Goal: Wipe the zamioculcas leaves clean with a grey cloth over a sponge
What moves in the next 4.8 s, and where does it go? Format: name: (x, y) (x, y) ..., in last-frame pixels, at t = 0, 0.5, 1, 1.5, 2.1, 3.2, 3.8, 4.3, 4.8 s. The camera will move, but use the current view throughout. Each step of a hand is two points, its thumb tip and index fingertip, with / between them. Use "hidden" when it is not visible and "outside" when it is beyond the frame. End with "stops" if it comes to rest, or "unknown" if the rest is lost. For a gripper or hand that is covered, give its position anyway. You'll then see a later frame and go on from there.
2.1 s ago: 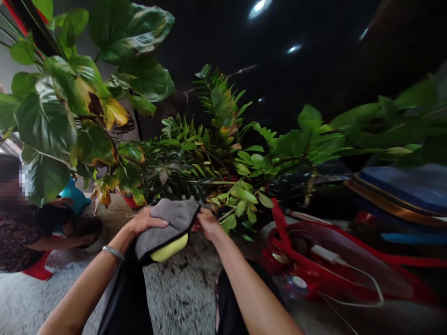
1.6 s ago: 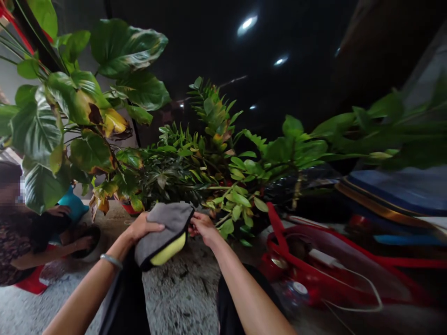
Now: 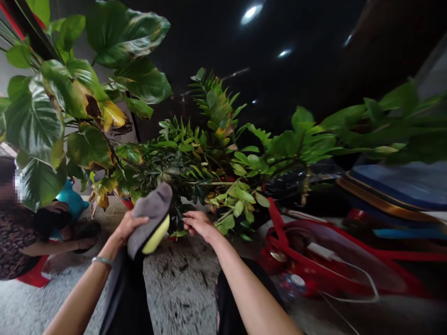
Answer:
grey and yellow cleaning cloth: (151, 221) (144, 205) (137, 191) (148, 171) (171, 181) (153, 189) (139, 203) (153, 198) (170, 192)
left hand: (149, 219)/(148, 215) (142, 208)/(140, 205) (140, 201)/(139, 200) (148, 179)/(149, 177) (169, 187)/(164, 183) (152, 194)/(149, 191) (139, 206)/(137, 205) unknown
right hand: (180, 220)/(182, 220) (183, 212)/(186, 213) (181, 213)/(185, 215) (182, 215)/(183, 216) (183, 215)/(185, 218) (182, 215)/(185, 218) (184, 215)/(186, 218) (183, 215)/(187, 219) (184, 219)/(187, 222)

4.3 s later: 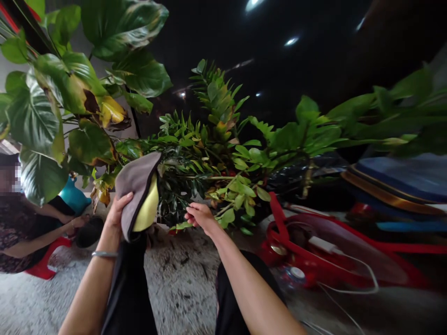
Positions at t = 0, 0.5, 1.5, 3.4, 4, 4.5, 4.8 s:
grey and yellow cleaning cloth: (153, 192) (170, 186) (165, 213) (144, 188) (143, 183) (158, 211) (169, 231)

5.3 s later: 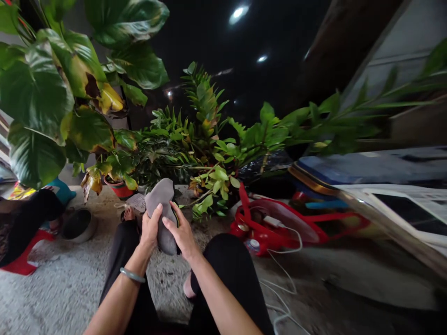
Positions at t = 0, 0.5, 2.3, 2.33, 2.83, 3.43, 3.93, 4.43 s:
grey and yellow cleaning cloth: (163, 214) (176, 220) (145, 171) (144, 165) (152, 169) (162, 169) (164, 180) (164, 204)
left hand: (164, 205)/(162, 207) (166, 208)/(170, 210) (145, 189)/(141, 192) (145, 189)/(141, 192) (137, 187)/(135, 186) (142, 190)/(138, 192) (151, 194)/(148, 195) (147, 198)/(145, 200)
right hand: (163, 216)/(167, 202) (173, 226)/(174, 207) (147, 180)/(144, 165) (146, 175)/(144, 160) (156, 174)/(152, 159) (164, 173)/(164, 158) (166, 181)/(171, 167) (165, 197)/(170, 190)

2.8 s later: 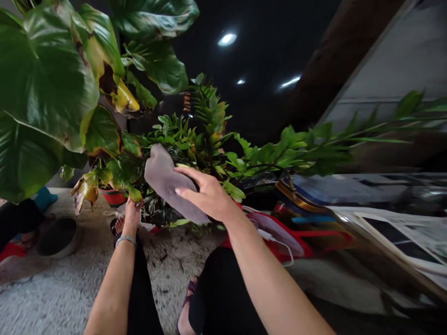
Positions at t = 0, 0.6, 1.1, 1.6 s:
grey and yellow cleaning cloth: (170, 183) (180, 183) (181, 196) (177, 223)
left hand: (137, 196)/(134, 195) (144, 200)/(139, 203) (156, 207)/(151, 207) (150, 210)/(147, 212)
right hand: (176, 190)/(169, 171) (184, 188)/(182, 171) (184, 198)/(187, 181) (181, 216)/(182, 205)

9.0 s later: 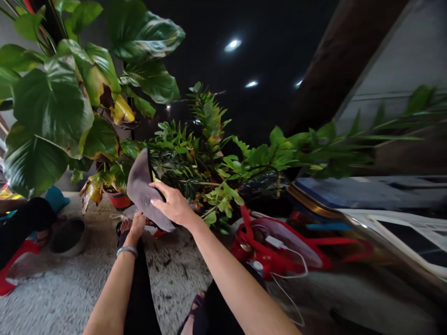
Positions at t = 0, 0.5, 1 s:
grey and yellow cleaning cloth: (146, 191) (150, 189) (157, 201)
right hand: (154, 203)/(146, 188) (158, 201)/(151, 185) (163, 205)/(160, 187)

